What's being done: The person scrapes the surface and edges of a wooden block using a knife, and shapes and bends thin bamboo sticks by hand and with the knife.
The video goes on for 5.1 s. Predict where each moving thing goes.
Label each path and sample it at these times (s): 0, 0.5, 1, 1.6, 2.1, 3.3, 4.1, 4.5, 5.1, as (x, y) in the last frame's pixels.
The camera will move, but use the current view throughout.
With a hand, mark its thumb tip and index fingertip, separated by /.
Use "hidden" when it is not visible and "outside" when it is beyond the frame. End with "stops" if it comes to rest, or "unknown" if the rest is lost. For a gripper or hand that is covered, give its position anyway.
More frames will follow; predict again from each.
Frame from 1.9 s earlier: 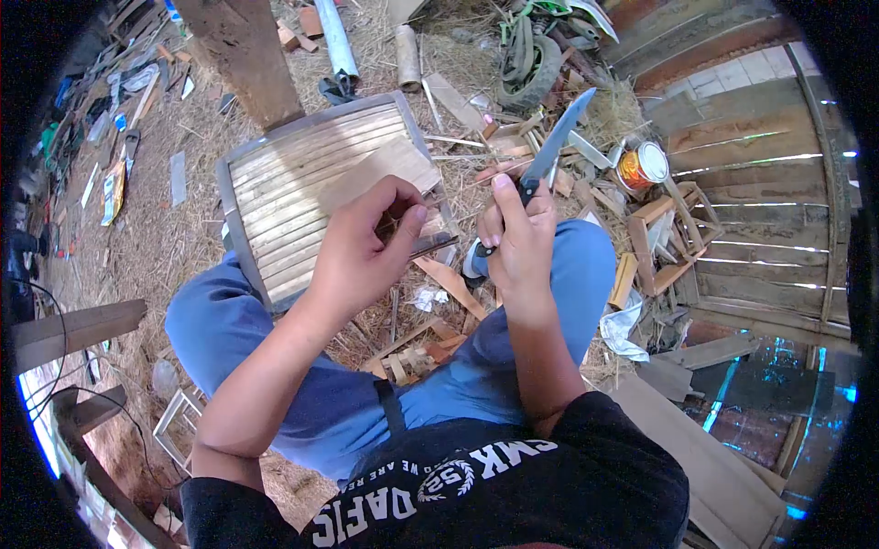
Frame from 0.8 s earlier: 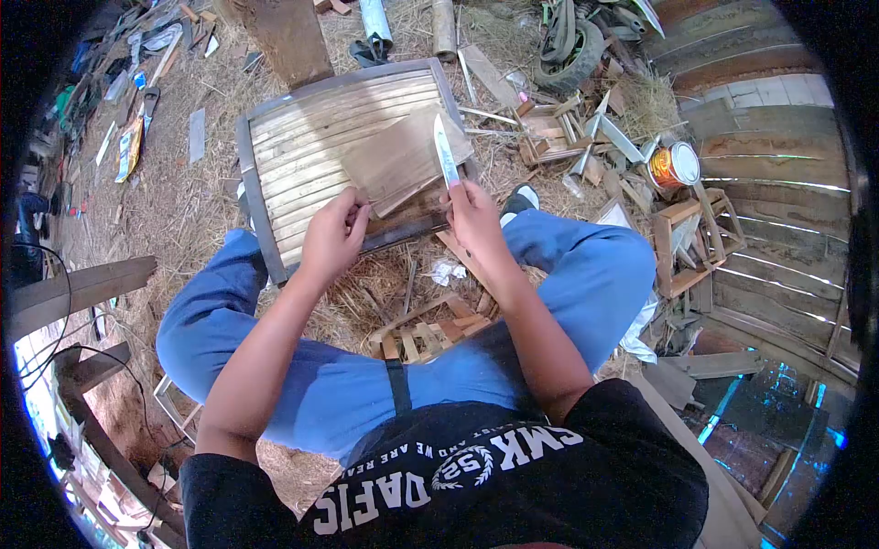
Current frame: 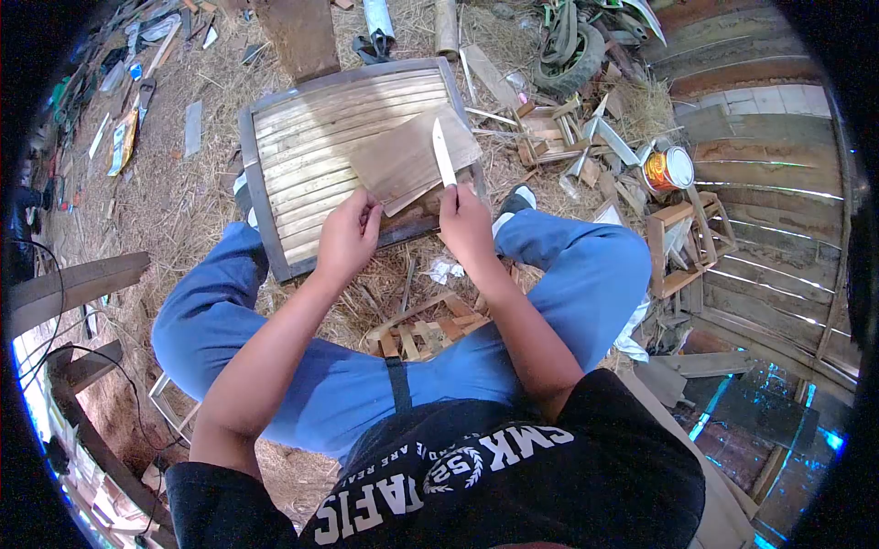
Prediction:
black-handled knife: (449, 178) (456, 176) (434, 188) (412, 202) (447, 185) (441, 182) (406, 202) (431, 189) (404, 200)
right hand: (454, 185)/(453, 197) (454, 189)/(448, 197) (435, 198)/(438, 209) (416, 209)/(421, 219) (447, 194)/(445, 207) (435, 195)/(437, 206) (413, 210)/(418, 217) (431, 199)/(434, 207) (410, 211)/(412, 217)

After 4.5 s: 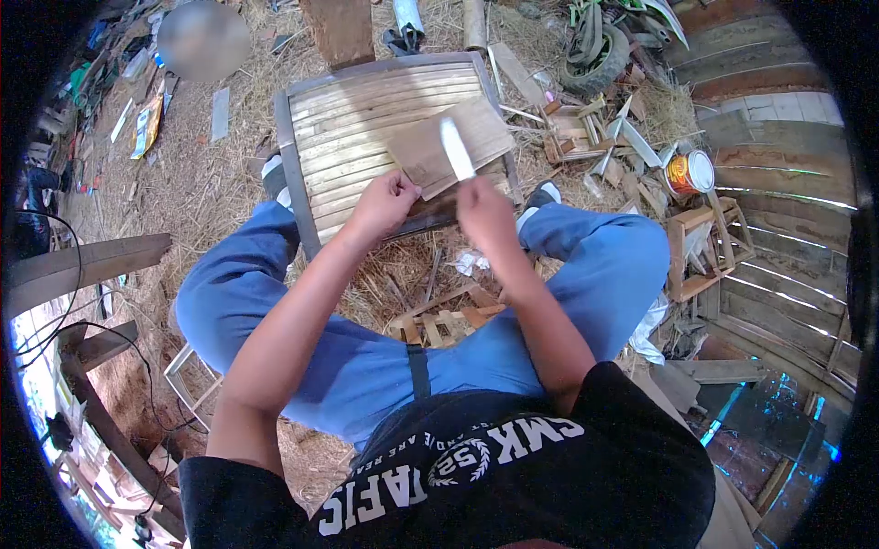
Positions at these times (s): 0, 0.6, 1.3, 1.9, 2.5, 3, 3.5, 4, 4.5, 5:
black-handled knife: (466, 176) (439, 186) (487, 168) (516, 158) (499, 158) (505, 159) (498, 161) (463, 178) (487, 166) (484, 170)
right hand: (466, 185)/(468, 194) (445, 196)/(446, 203) (490, 176)/(489, 185) (516, 159)/(510, 174) (501, 161)/(500, 180) (507, 160)/(506, 177) (502, 166)/(497, 181) (467, 182)/(467, 193) (482, 177)/(481, 190) (486, 174)/(485, 185)

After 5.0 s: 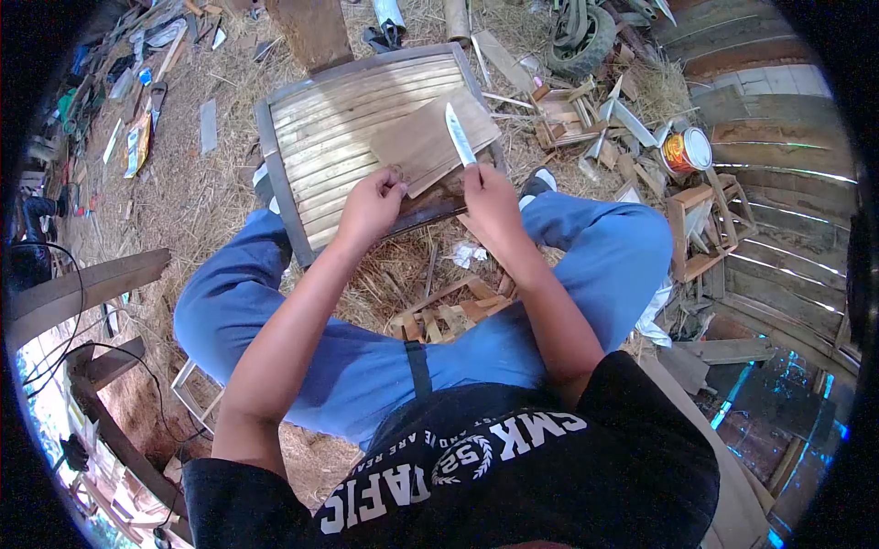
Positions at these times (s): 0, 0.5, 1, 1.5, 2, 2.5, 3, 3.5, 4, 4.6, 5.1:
black-handled knife: (470, 162) (432, 178) (444, 171) (456, 165) (436, 179) (445, 176) (496, 152) (491, 150) (491, 149) (468, 163) (481, 156)
right hand: (472, 166)/(472, 177) (434, 186)/(440, 196) (445, 182)/(447, 190) (455, 172)/(457, 185) (438, 188)/(445, 197) (444, 188)/(447, 196) (497, 154)/(494, 173) (491, 154)/(488, 164) (492, 150)/(489, 166) (473, 164)/(473, 178) (474, 166)/(475, 179)

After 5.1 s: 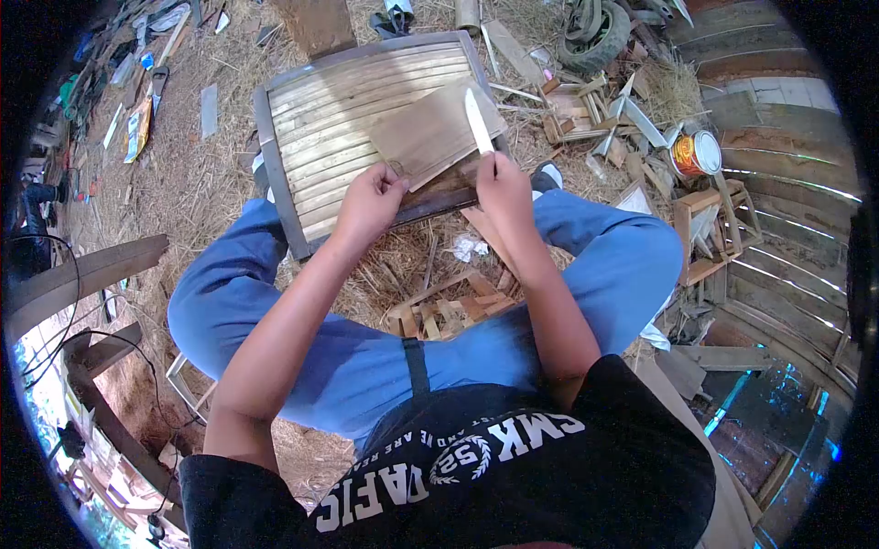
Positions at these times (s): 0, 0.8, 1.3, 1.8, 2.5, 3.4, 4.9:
black-handled knife: (486, 150) (475, 154) (446, 171) (477, 151) (462, 160) (584, 99) (702, 39)
thin bamboo stick: (445, 159) (444, 159) (450, 158) (445, 159) (441, 161) (502, 109) (618, 31)
left hand: (404, 184)/(394, 191) (406, 182)/(396, 190) (405, 180)/(400, 187) (403, 182)/(395, 190) (405, 181)/(397, 189) (434, 160)/(420, 174) (492, 40)/(488, 50)
right hand: (478, 160)/(478, 173) (476, 163)/(471, 174) (449, 179)/(455, 189) (472, 164)/(472, 177) (462, 169)/(466, 179) (580, 100)/(562, 117) (692, 40)/(671, 37)

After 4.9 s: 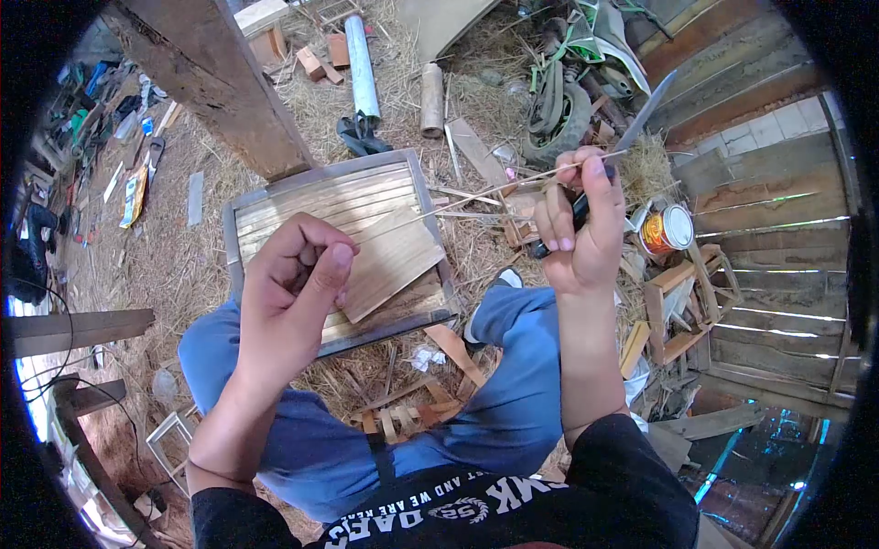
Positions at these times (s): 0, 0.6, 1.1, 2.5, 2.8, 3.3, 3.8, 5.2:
black-handled knife: (614, 156) (598, 159) (595, 157) (574, 156) (574, 157) (568, 157) (527, 175) (396, 299)
thin bamboo stick: (488, 192) (472, 192) (476, 191) (464, 204) (467, 202) (460, 199) (420, 216) (367, 296)
right hand: (600, 161)/(574, 165) (589, 157)/(570, 157) (587, 158)/(567, 156) (542, 170)/(528, 167) (541, 170)/(527, 167) (536, 171)/(525, 166) (510, 180)/(495, 181) (392, 307)/(403, 318)

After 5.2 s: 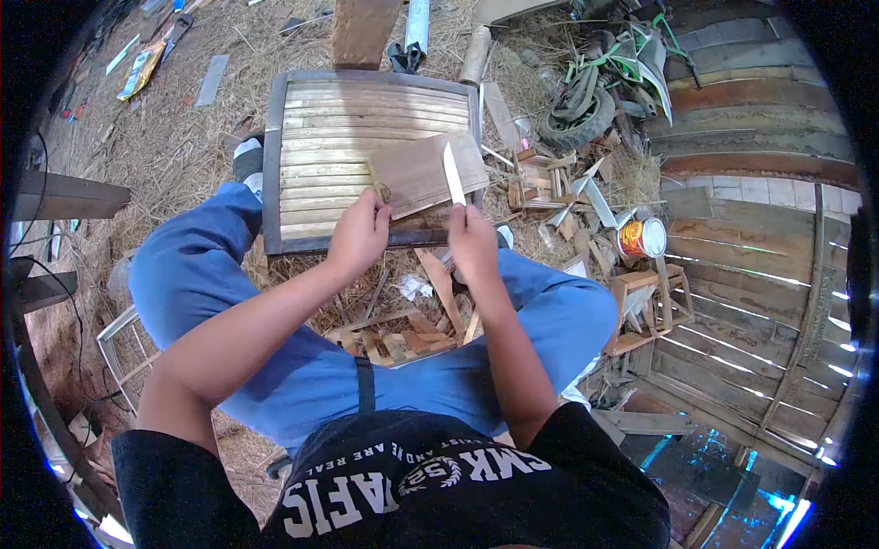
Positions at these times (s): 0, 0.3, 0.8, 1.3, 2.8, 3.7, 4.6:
black-handled knife: (459, 202) (444, 203) (439, 203) (427, 210) (458, 196) (451, 201) (420, 213)
right hand: (457, 206)/(457, 222) (446, 206)/(447, 221) (443, 207)/(443, 222) (436, 210)/(437, 223) (449, 204)/(442, 223) (447, 210)/(440, 225) (427, 213)/(427, 227)

